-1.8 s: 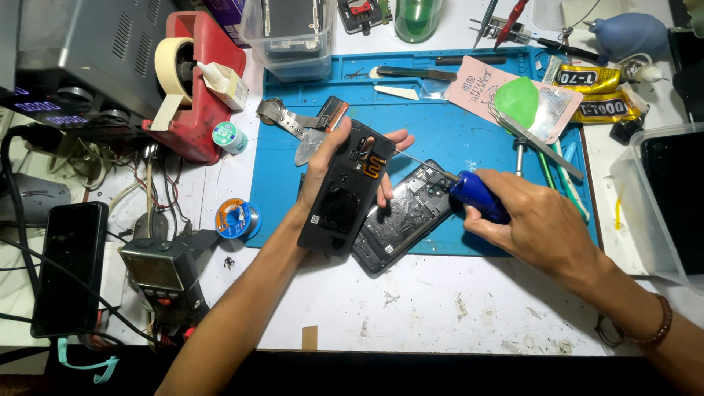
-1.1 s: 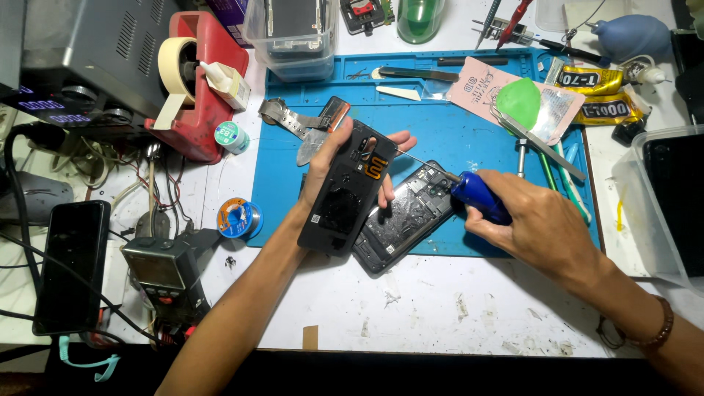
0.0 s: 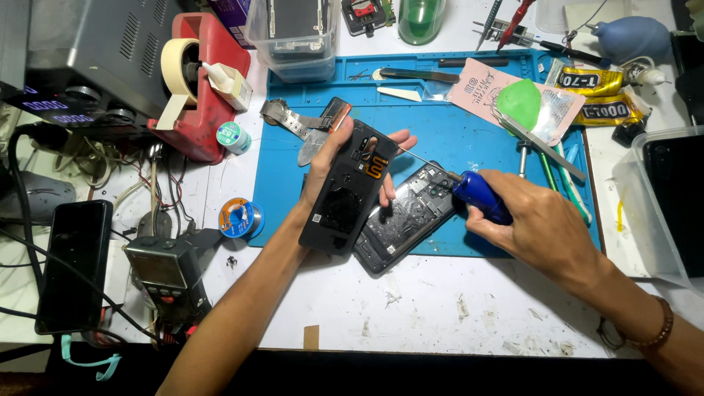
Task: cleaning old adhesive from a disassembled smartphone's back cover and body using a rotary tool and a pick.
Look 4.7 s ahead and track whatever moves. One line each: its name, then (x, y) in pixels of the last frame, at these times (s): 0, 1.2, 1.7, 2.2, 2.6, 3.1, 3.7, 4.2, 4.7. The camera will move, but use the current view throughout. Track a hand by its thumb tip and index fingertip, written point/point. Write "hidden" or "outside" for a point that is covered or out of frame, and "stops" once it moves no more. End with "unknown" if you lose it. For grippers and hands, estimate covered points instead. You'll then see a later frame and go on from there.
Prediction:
black phone back cover: (349, 189) (344, 188) (344, 188) (344, 188) (345, 189) (345, 192) (379, 250) (435, 156) (341, 105)
blue rotary tool: (481, 197) (482, 197) (481, 198) (481, 198) (482, 198) (493, 189) (494, 206) (539, 191) (494, 202)
left hand: (347, 119)/(414, 147) (349, 120)/(412, 142) (347, 119)/(412, 142) (347, 118)/(412, 142) (349, 119)/(413, 142) (356, 119)/(411, 117) (421, 197)/(435, 206) (443, 231)/(466, 207) (362, 124)/(379, 143)
right hand: (471, 213)/(476, 181) (471, 213)/(473, 183) (474, 214)/(473, 186) (472, 212)/(474, 182) (471, 213)/(474, 180) (478, 204)/(489, 170) (460, 237)/(460, 198) (504, 175)/(525, 156) (474, 219)/(474, 201)

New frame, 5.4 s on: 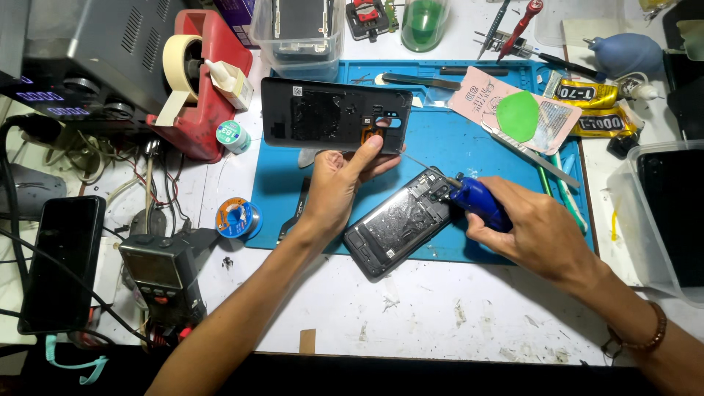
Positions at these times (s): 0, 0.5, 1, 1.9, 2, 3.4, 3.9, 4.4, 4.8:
left hand: (379, 141)/(392, 138) (379, 143)/(390, 145) (379, 143)/(389, 145) (377, 143)/(391, 147) (378, 144)/(392, 148) (378, 144)/(391, 145) (379, 145)/(392, 147) (378, 143)/(390, 135) (376, 143)/(390, 153)

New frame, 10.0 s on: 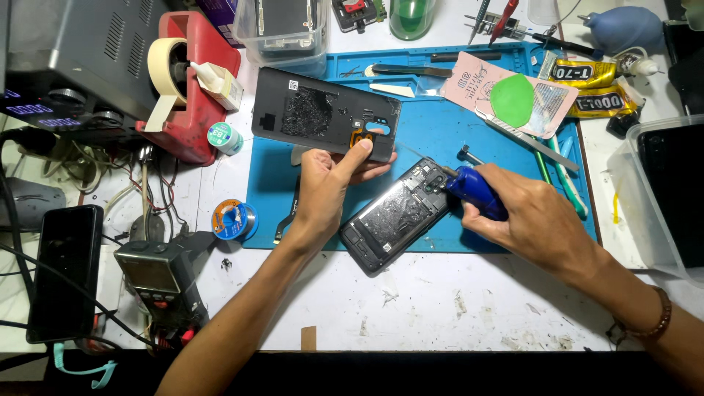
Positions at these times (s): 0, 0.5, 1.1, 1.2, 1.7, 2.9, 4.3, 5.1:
black phone back cover: (326, 114) (323, 112) (324, 114) (324, 113) (323, 113) (323, 111) (318, 127) (316, 132)

